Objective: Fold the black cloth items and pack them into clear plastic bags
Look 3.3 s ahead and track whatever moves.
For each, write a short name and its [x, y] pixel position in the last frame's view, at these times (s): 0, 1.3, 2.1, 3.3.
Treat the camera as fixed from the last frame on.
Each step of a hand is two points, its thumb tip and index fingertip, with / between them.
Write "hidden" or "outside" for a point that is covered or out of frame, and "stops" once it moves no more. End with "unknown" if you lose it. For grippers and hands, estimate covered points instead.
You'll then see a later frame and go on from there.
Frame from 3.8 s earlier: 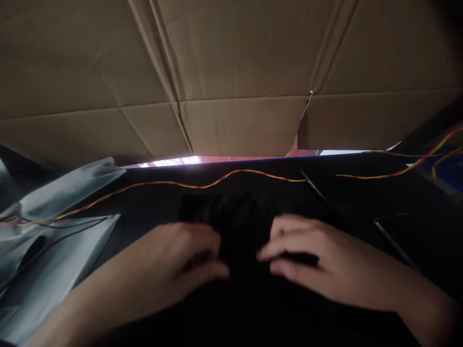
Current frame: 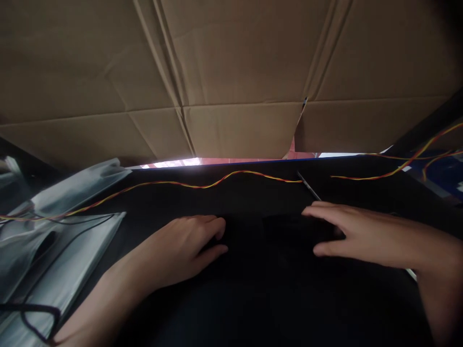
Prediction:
black cloth item: [264, 249] [254, 256] [257, 254] [240, 251]
left hand: [222, 245]/[214, 248] [223, 247]/[212, 251] [222, 242]/[214, 245] [219, 228]/[216, 230]
right hand: [314, 239]/[303, 223] [307, 260]/[294, 243] [309, 234]/[321, 235] [267, 268]/[252, 235]

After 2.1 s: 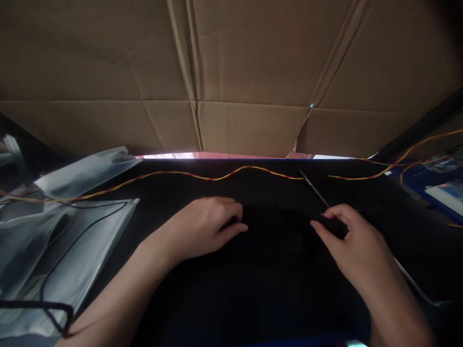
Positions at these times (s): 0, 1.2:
black cloth item: [271, 236] [257, 234]
left hand: [242, 224]/[234, 228] [235, 214]/[232, 216]
right hand: [314, 220]/[324, 221] [282, 246]/[268, 219]

